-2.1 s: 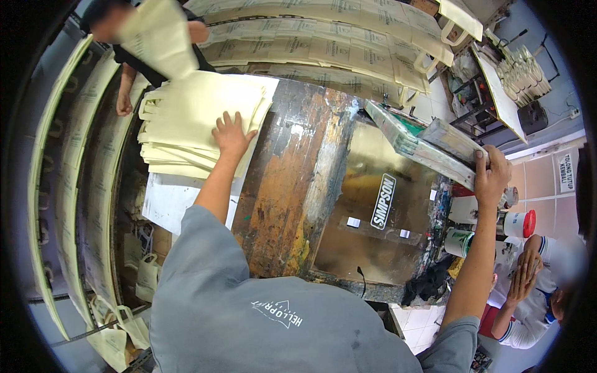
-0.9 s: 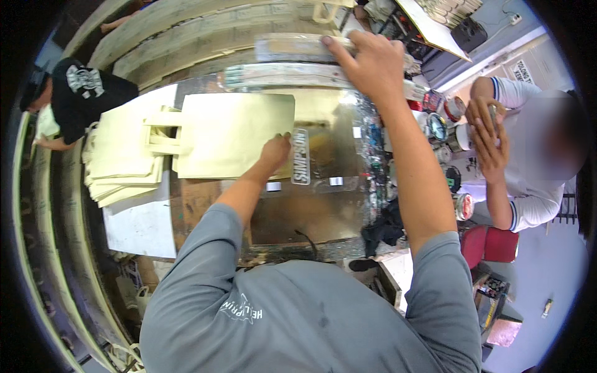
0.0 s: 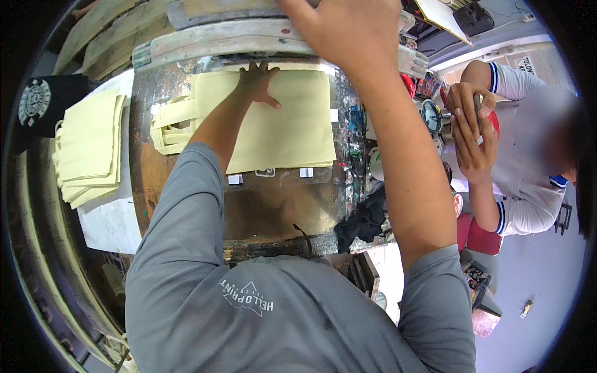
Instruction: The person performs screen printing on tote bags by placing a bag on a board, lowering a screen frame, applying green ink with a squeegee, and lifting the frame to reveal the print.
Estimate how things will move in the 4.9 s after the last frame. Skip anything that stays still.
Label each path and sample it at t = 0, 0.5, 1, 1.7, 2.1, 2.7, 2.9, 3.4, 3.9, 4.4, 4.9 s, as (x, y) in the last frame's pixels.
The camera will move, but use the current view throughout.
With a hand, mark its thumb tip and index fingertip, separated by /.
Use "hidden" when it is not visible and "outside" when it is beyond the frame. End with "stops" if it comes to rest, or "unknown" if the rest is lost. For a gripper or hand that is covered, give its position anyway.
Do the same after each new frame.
screen printing frame with green ink: (271, 39) (260, 37) (271, 33) (261, 89) (272, 111) (273, 119) (274, 116) (274, 116) (274, 116) (274, 116) (275, 94)
wooden squeegee: (271, 7) hidden hidden (261, 100) (278, 157) (268, 70) (270, 57) (276, 77) (277, 137) (277, 176) (277, 138)
cream tote bag: (261, 119) (262, 119) (265, 117) (193, 122) stops
left hand: (274, 109)/(278, 68) (281, 98)/(284, 61) (218, 173)/(228, 153) (144, 178)/(201, 134) (189, 183)/(221, 173) (192, 189)/(226, 185) (229, 159)/(213, 171) (263, 82)/(240, 76) (264, 145)/(241, 137) (236, 191)/(209, 170) (220, 161)/(191, 136)
right hand: outside/(321, 1) outside/(322, 3) outside/(332, 10) (293, 117)/(313, 85) (299, 168)/(298, 146) (285, 80)/(284, 60) (292, 66)/(288, 46) (290, 82)/(285, 71) (291, 144)/(287, 129) (288, 185)/(290, 174) (281, 146)/(311, 132)

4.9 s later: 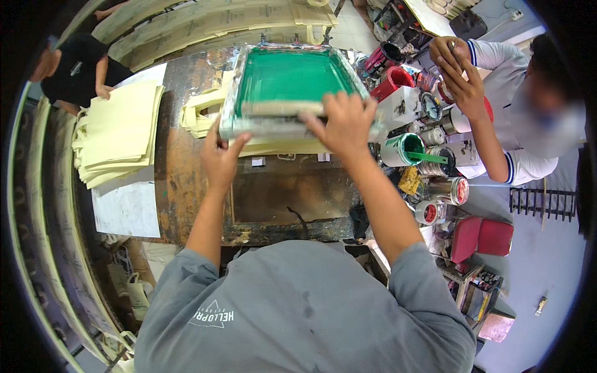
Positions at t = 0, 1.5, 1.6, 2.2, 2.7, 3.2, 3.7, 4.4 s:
screen printing frame with green ink: (294, 86) (306, 50) (298, 46) (292, 43) (292, 93) (293, 106) (293, 111) (293, 111)
wooden squeegee: (300, 109) (308, 23) (299, 19) (297, 15) (300, 91) (298, 132) (289, 65) (294, 90)
cream tote bag: (271, 145) (153, 128) (144, 136) (41, 103) (41, 103) (41, 103) (41, 103) hidden
left hand: (248, 134)/(224, 113) (127, 140)/(107, 150) (154, 134)/(131, 133) (315, 180)/(309, 148) (195, 141)/(235, 133) (224, 162)/(251, 165) (251, 132)/(246, 150) (283, 96)/(264, 90)
right hand: (304, 116)/(328, 105) (306, 19)/(338, 22) (303, 16)/(335, 18) outside/(320, 5) (319, 104)/(325, 77) (310, 139)/(307, 127) (303, 76)/(301, 59) (304, 98)/(299, 85)

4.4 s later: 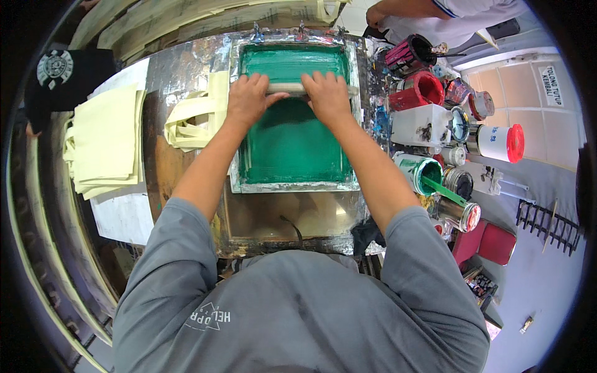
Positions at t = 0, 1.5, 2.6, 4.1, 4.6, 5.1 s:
screen printing frame with green ink: (295, 119) (301, 122) (295, 91) (295, 109) stops
wooden squeegee: (298, 90) (303, 74) (308, 40) (301, 177) stops
cream tote bag: (207, 112) (207, 112) (222, 123) (131, 248) (131, 248) hidden
left hand: (285, 97)/(262, 89) (229, 141)/(195, 120) (149, 149)/(151, 141) (262, 190)/(257, 186) (264, 188)/(256, 185) (264, 179)/(261, 176)
right hand: (311, 98)/(306, 84) (299, 87)/(338, 59) (303, 41)/(346, 19) (324, 124)/(308, 114) (320, 122)/(312, 113) (382, 144)/(377, 143)

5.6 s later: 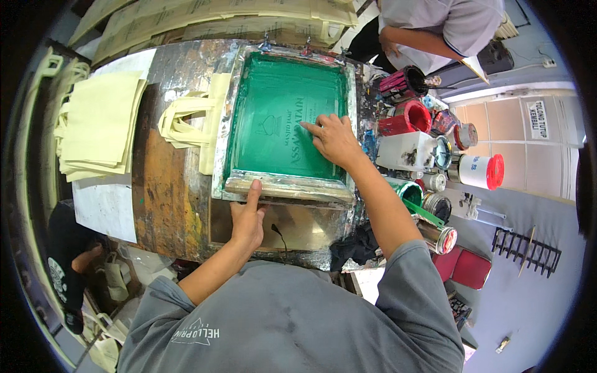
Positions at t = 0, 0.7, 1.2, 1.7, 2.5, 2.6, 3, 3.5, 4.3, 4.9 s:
screen printing frame with green ink: (287, 121) (287, 123) (292, 117) (305, 85) (285, 122) (286, 121) (290, 122) (289, 125) (299, 97) (287, 125)
wooden squeegee: (289, 188) (289, 188) (291, 180) (316, 60) (292, 139) (292, 151) (296, 123) (295, 109) (308, 75) (293, 139)
left hand: (254, 182)/(248, 178) (253, 183)/(247, 184) (256, 171)/(257, 168) (293, 217)/(291, 173) (181, 184)/(229, 177) (185, 183)/(230, 177) (198, 188)/(230, 181) (197, 191)/(220, 195) (233, 161)/(231, 150) (200, 181)/(234, 186)
right hand: (316, 139)/(305, 126) (359, 147)/(359, 143) (283, 196)/(291, 172) (296, 59)/(342, 66) (303, 163)/(304, 136) (303, 169)/(302, 143) (302, 126)/(298, 117) (304, 124)/(303, 99) (283, 76)/(330, 74) (301, 144)/(296, 133)

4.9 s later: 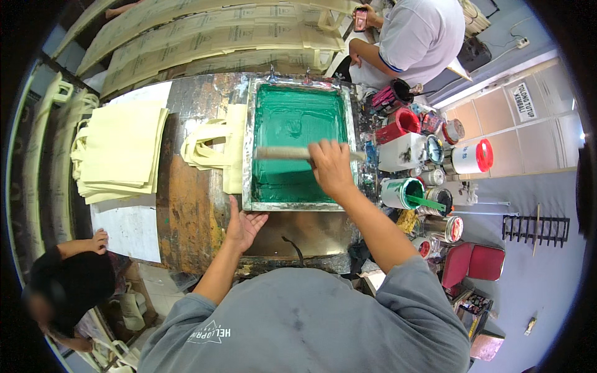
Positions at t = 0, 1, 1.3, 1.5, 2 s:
wooden squeegee: (308, 154) (302, 96) (301, 99) (301, 114) (301, 178)
left hand: (227, 195)/(255, 202) (295, 98)/(280, 92) (297, 105)/(279, 99) (295, 119)/(276, 113) (294, 181)/(274, 173)
right hand: (316, 157)/(311, 148) (314, 102)/(310, 90) (320, 113)/(320, 98) (320, 124)/(319, 110) (320, 185)/(320, 170)

